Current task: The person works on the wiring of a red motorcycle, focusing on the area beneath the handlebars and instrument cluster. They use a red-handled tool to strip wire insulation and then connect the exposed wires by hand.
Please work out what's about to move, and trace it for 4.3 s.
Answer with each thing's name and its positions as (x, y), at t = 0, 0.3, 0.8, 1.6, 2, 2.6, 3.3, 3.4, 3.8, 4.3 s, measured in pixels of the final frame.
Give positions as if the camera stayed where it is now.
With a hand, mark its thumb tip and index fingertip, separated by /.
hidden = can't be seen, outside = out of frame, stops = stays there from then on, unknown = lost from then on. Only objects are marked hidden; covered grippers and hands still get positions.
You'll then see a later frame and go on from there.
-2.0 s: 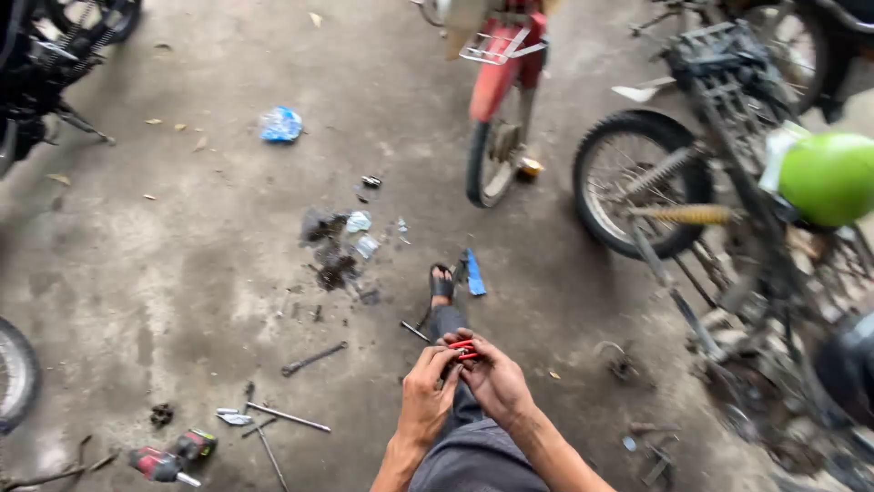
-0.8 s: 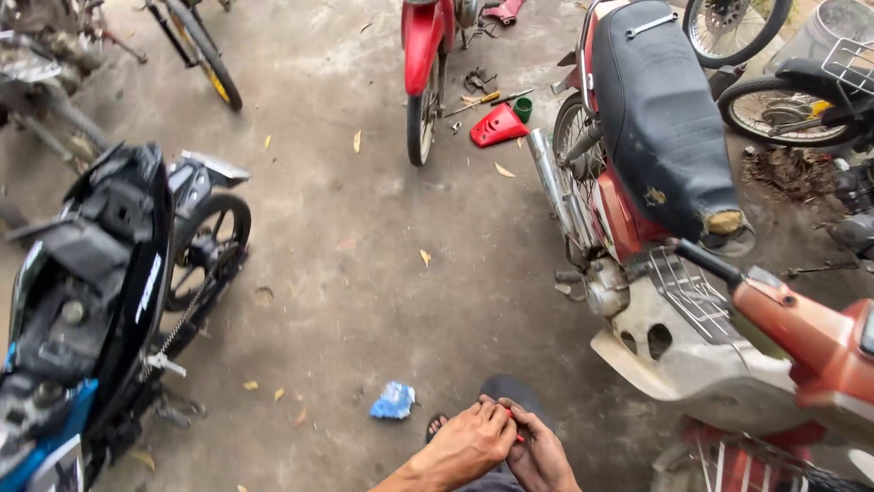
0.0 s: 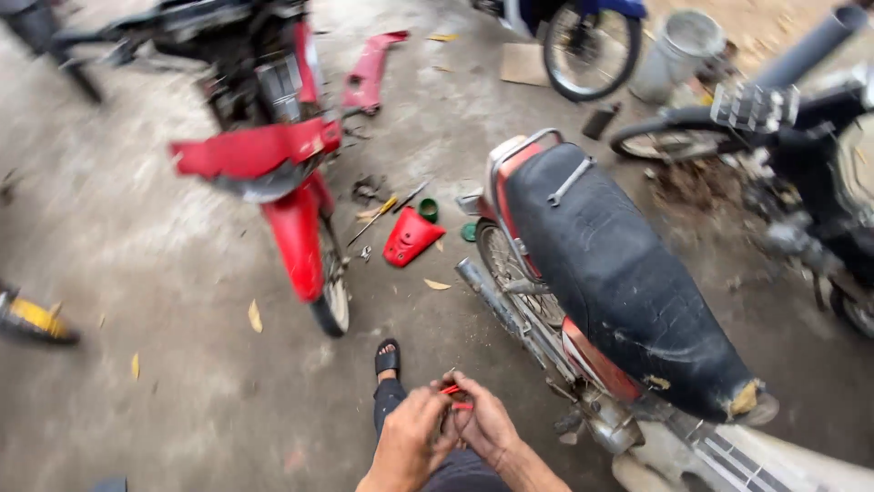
red heat-shrink tube: (451, 390) (530, 334) (597, 255) (591, 191) (584, 193) (485, 195) (449, 208) (454, 202) (451, 172) (326, 96)
red heat-shrink tube: (462, 406) hidden hidden hidden hidden (582, 186) (582, 186) (582, 186) (582, 186) hidden
left hand: (455, 416)/(455, 396) (482, 249)/(477, 248) (563, 185)/(560, 183) (589, 184)/(590, 180) (582, 190)/(577, 191) (484, 197)/(483, 202) (451, 212)/(450, 213) (456, 204)/(457, 207) (446, 164)/(451, 164) (318, 86)/(325, 94)
right hand: (457, 375)/(446, 380) (537, 325)/(534, 318) (602, 246)/(597, 243) (591, 199)/(583, 195) (595, 196)/(591, 199) (597, 185)/(599, 190) (602, 179)/(605, 185) (602, 171)/(604, 178) (463, 172)/(457, 177) (336, 95)/(337, 102)

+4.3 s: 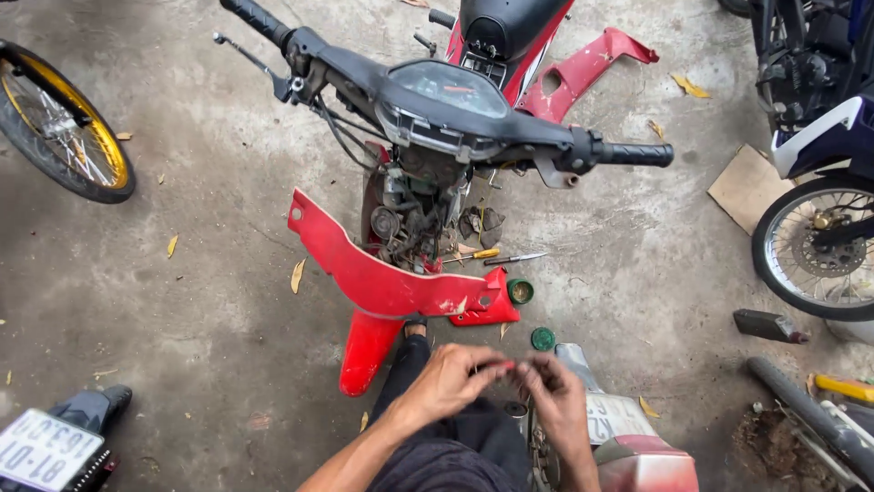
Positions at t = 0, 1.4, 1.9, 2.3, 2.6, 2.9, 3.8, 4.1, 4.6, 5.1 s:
red heat-shrink tube: (507, 366) (501, 179) (504, 176) (505, 176) (506, 177) (484, 193) (476, 252) (530, 240) (512, 254) (524, 262)
yellow electrical wire: hidden (509, 183) (507, 185) (509, 185) (509, 187) (503, 204) (483, 257) (486, 259) (495, 258) (487, 256)
left hand: (506, 370)/(508, 364) (503, 178)/(501, 182) (504, 176)/(503, 178) (505, 178)/(503, 182) (506, 180)/(502, 183) (486, 196)/(484, 201) (473, 253)/(476, 255) (476, 260)/(476, 260) (487, 262)/(486, 262) (478, 261)/(481, 263)
right hand: (521, 369)/(515, 367) (514, 180)/(519, 180) (517, 183)/(516, 184) (522, 183)/(518, 184) (520, 176)/(516, 181) (515, 180)/(518, 177) (473, 252)/(490, 226) (544, 240)/(541, 238) (522, 254)/(516, 248) (525, 261)/(528, 250)

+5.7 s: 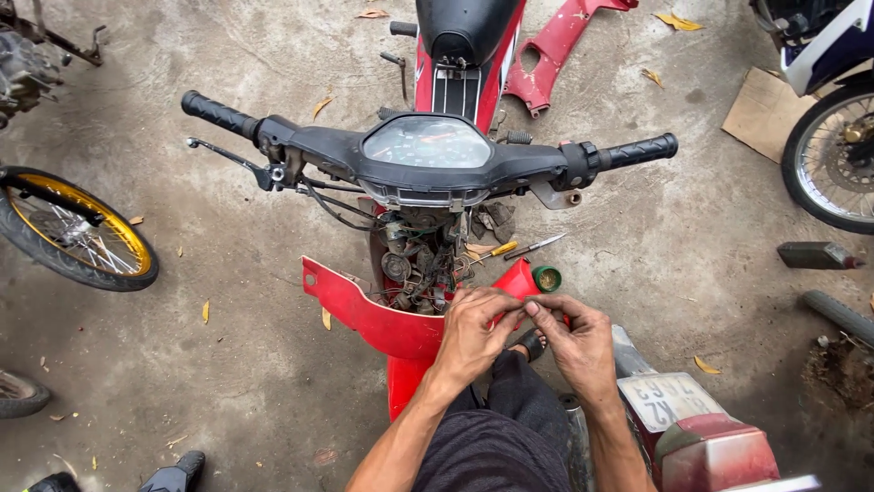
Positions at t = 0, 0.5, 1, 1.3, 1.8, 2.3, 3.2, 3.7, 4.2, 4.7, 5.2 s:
red heat-shrink tube: hidden hidden (547, 302) (548, 301) (535, 306) (522, 310) (502, 294) hidden hidden hidden hidden
yellow electrical wire: (523, 303) (520, 299) (533, 311) (533, 311) (527, 310) (517, 314) (498, 297) (489, 214) (516, 198) (513, 219) (510, 222)
left hand: (518, 314)/(523, 306) (520, 305)/(525, 303) (533, 317)/(536, 315) (532, 317)/(536, 315) (526, 312)/(533, 308) (518, 309)/(526, 295) (507, 302)/(507, 276) (485, 220)/(490, 211) (510, 199)/(514, 190) (505, 202)/(511, 191) (512, 222)/(513, 188)
right hand: (530, 304)/(529, 299) (581, 294)/(578, 284) (562, 294)/(551, 282) (563, 292)/(551, 280) (549, 296)/(540, 286) (538, 300)/(534, 271) (518, 286)/(519, 282) (509, 198)/(519, 196) (523, 204)/(524, 198) (527, 201)/(520, 193) (526, 196)/(516, 208)

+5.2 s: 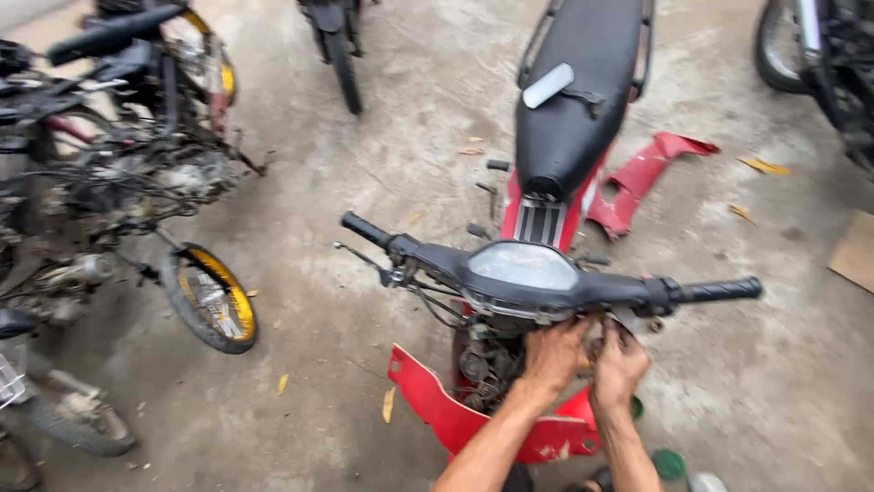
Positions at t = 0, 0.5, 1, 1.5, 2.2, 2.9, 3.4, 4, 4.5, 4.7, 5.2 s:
left hand: (597, 344)/(599, 312) (581, 330)/(603, 318) (582, 332)/(605, 317) (581, 327)/(608, 312) (581, 331)/(603, 316) (577, 329)/(592, 317) (575, 333)/(585, 321) (576, 334)/(587, 323) (568, 346)/(574, 334) (568, 347)/(576, 336) (590, 339)/(591, 336)
right hand: (611, 320)/(601, 330) (608, 345)/(615, 336) (608, 330)/(600, 330) (604, 338)/(608, 328) (600, 346)/(609, 331) (603, 346)/(617, 333) (608, 329)/(597, 330) (606, 331)/(603, 328) (601, 328)/(605, 332) (619, 334)/(590, 336) (563, 384)/(561, 375)

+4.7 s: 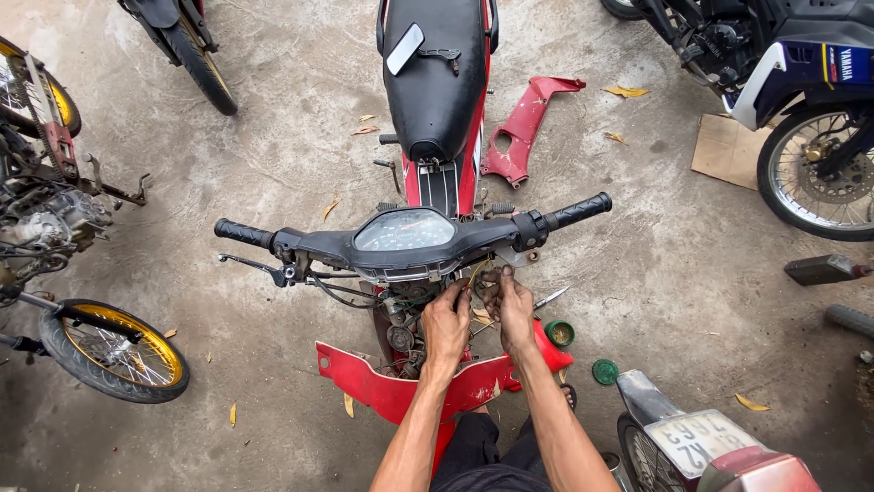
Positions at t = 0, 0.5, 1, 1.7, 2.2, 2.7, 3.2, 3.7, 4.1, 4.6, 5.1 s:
red heat-shrink tube: (471, 284) (480, 280) (480, 279) (480, 279) (480, 271) (481, 264) (481, 265) (475, 265) stops
yellow electrical wire: (477, 275) (481, 290) (488, 303) (488, 307) (485, 304) (486, 302) (485, 304) (478, 300) stops
left hand: (464, 293)/(469, 281) (482, 281)/(484, 277) (490, 268)/(487, 269) (493, 279)/(477, 270) (484, 267)/(484, 264) (481, 268)/(486, 269) (483, 270)/(484, 272) (487, 314)/(469, 293) (487, 454)/(484, 455) (506, 473)/(492, 477) (489, 474)/(485, 480)
right hand: (507, 269)/(485, 278) (470, 328)/(468, 320) (473, 336)/(472, 332) (475, 328)/(475, 324) (478, 328)/(477, 323) (477, 328)/(478, 327) (481, 329)/(479, 321) (542, 353)/(551, 331) (558, 462)/(569, 467) (597, 465)/(603, 491) (593, 462)/(607, 462)

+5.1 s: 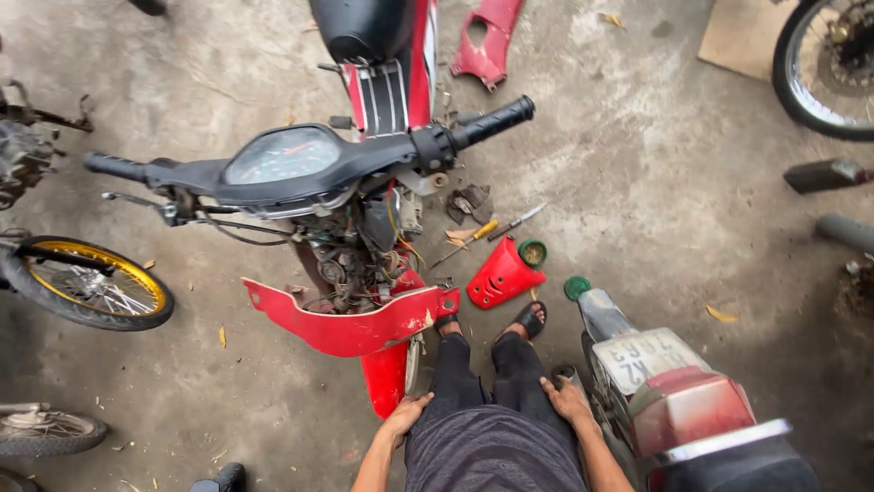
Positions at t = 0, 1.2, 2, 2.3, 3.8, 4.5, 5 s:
yellow electrical wire: (396, 231) (400, 228) (343, 256) (387, 245) (428, 234) (434, 254) (444, 250)
left hand: (433, 391)/(434, 395) (393, 309)/(388, 314) (368, 286)/(371, 269) (368, 292)/(367, 269) (362, 234)/(359, 228) (385, 201)/(391, 201) (398, 206)/(405, 212)
right hand: (539, 377)/(557, 374) (415, 280)/(421, 284) (385, 322)/(385, 302) (393, 258)/(388, 253) (415, 221)/(422, 227) (390, 230)/(391, 238) (394, 237)/(397, 241)

